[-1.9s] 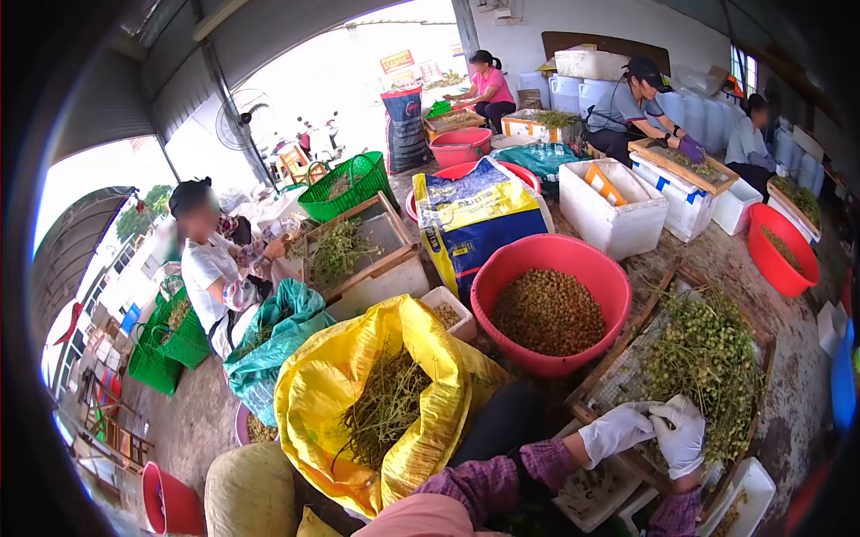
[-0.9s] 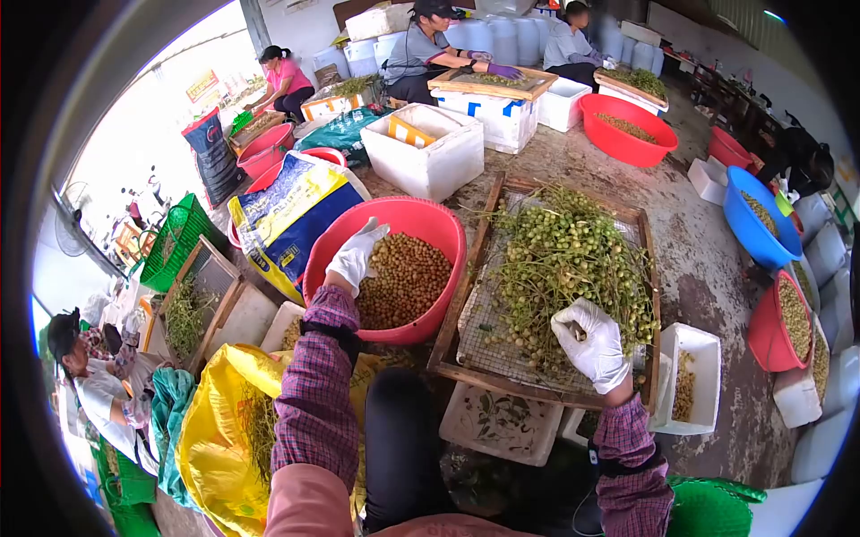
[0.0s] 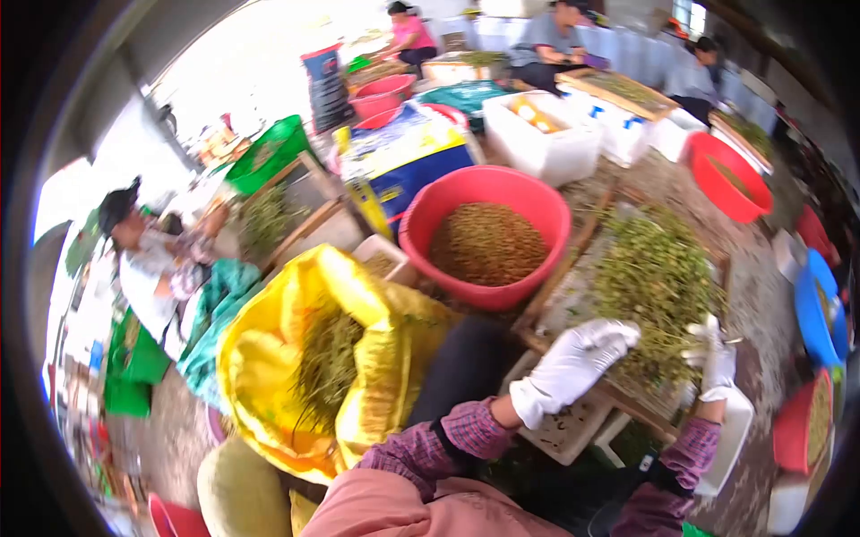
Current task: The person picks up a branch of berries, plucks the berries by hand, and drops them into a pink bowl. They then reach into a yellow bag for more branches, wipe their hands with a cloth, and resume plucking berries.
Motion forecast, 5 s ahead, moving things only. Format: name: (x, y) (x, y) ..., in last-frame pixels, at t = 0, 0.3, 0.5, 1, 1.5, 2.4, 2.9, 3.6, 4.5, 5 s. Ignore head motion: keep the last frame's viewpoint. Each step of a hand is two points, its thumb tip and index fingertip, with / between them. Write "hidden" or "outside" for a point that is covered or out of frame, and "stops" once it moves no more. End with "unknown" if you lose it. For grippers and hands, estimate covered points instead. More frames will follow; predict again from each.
dark maroon cloth: hidden hidden hidden hidden (206, 468) (190, 270) (219, 265) (213, 281) hidden hidden
left hand: (626, 351)/(636, 336) (225, 468)/(244, 456) (256, 463)/(268, 466) (401, 485)/(396, 478) (182, 477)/(183, 454) (183, 275)/(186, 270) (214, 267)/(203, 258) (192, 281)/(203, 279) (218, 241)/(226, 255) (150, 244)/(201, 212)
right hand: (711, 318)/(695, 331) (734, 335)/(727, 329) (751, 323)/(749, 313) (696, 274)/(702, 248) (669, 282)/(671, 257) (676, 338)/(674, 322) (651, 331)/(650, 318) (585, 349)/(575, 331) (558, 348)/(560, 328) (501, 369)/(506, 335)

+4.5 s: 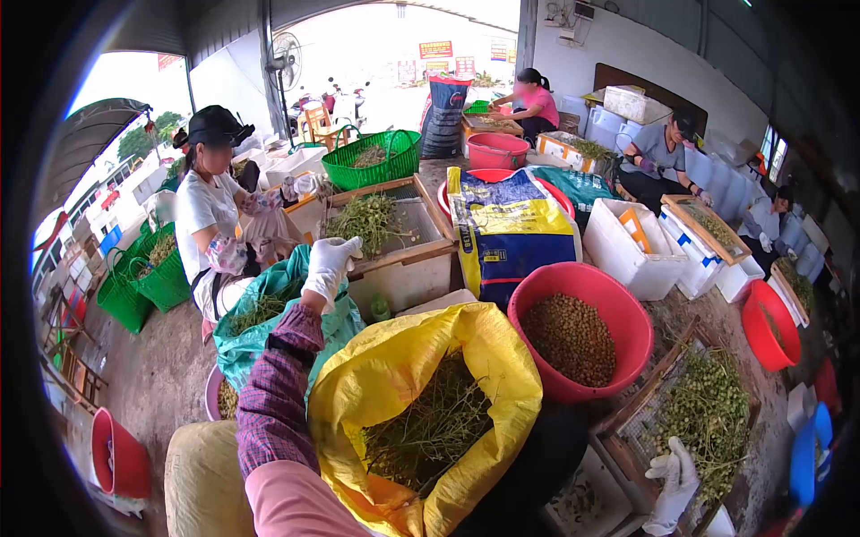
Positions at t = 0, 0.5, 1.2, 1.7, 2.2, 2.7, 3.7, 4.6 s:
yellow woven sack of stems: (425, 413) (425, 413) (425, 413) (425, 413) (425, 413) (425, 413) (438, 421) (431, 430)
left hand: (355, 235)/(356, 255) (321, 203)/(400, 206) (595, 351)/(611, 367) (404, 274)/(436, 272) (379, 367)/(385, 346) (332, 301)/(331, 304) (356, 391)/(379, 370) (362, 353)/(369, 347)
right hand: (677, 454)/(677, 439) (650, 464)/(657, 439) (529, 515)/(562, 451) (713, 434)/(725, 400) (761, 331)/(742, 316) (605, 416)/(609, 395) (531, 418)/(526, 382) (545, 420)/(543, 398)

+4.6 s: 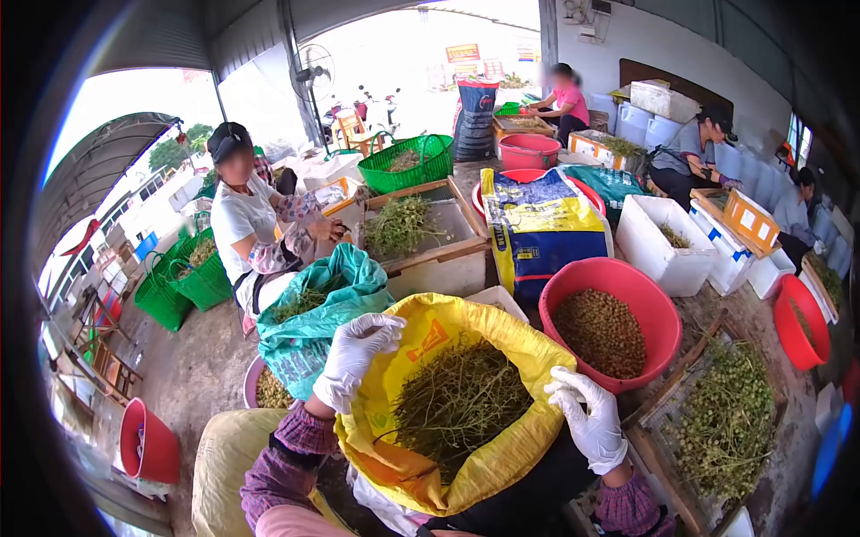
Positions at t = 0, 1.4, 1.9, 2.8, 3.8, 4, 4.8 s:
dark maroon cloth: hidden (671, 410) (705, 433) hidden hidden (681, 405) (681, 405)
yellow woven sack of stems: (450, 400) (492, 365) stops
branch of green berries: hidden hidden hidden hidden (777, 441) (759, 447) (748, 438)
left hand: (393, 332)/(400, 327) (708, 393)/(700, 383) (735, 387)/(725, 395) (654, 439)/(657, 422) (761, 437)/(772, 422) (753, 433)/(754, 433) (743, 421)/(743, 422)
right hand: (559, 397)/(558, 376) (673, 413)/(705, 372) (713, 453)/(714, 441) (763, 447)/(762, 445) (797, 436)/(795, 428) (777, 431)/(775, 424) (771, 429)/(766, 425)

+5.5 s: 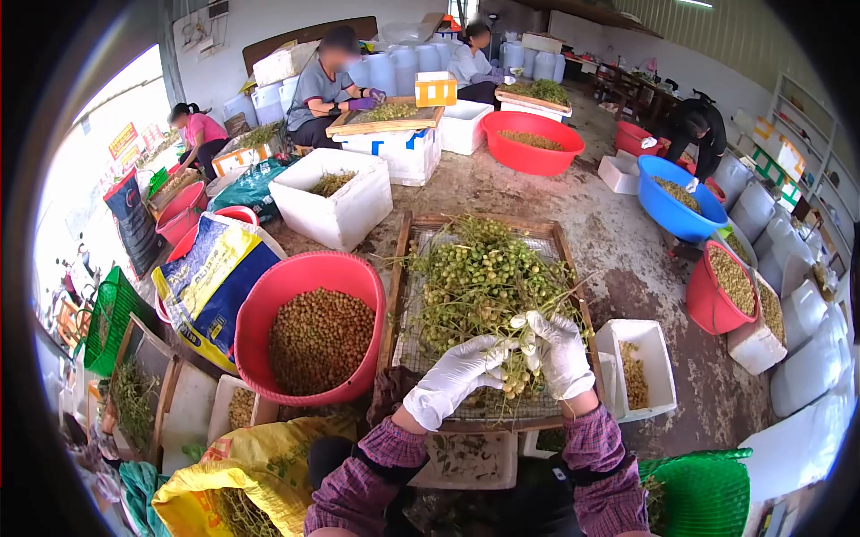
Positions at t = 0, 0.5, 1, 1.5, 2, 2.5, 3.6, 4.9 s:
branch of green berries: (516, 353) (517, 352) (513, 354) (539, 330) (507, 358) (515, 342) (495, 372) (515, 335)
handful of plucked green berries: hidden hidden hidden (456, 343) (469, 352) (460, 352) (468, 357) hidden
left hand: (496, 352)/(504, 343) (481, 335)/(498, 335) (497, 357)/(506, 362) (447, 315)/(484, 315) (465, 334)/(484, 324) (463, 328)/(482, 318) (460, 324)/(492, 331) (486, 361)/(489, 326)
right hand: (534, 316)/(519, 320) (542, 303)/(528, 308) (530, 305)/(519, 309) (569, 291)/(559, 295) (489, 343)/(492, 331) (509, 332)/(517, 326) (476, 357)/(474, 347) (541, 302)/(531, 301)

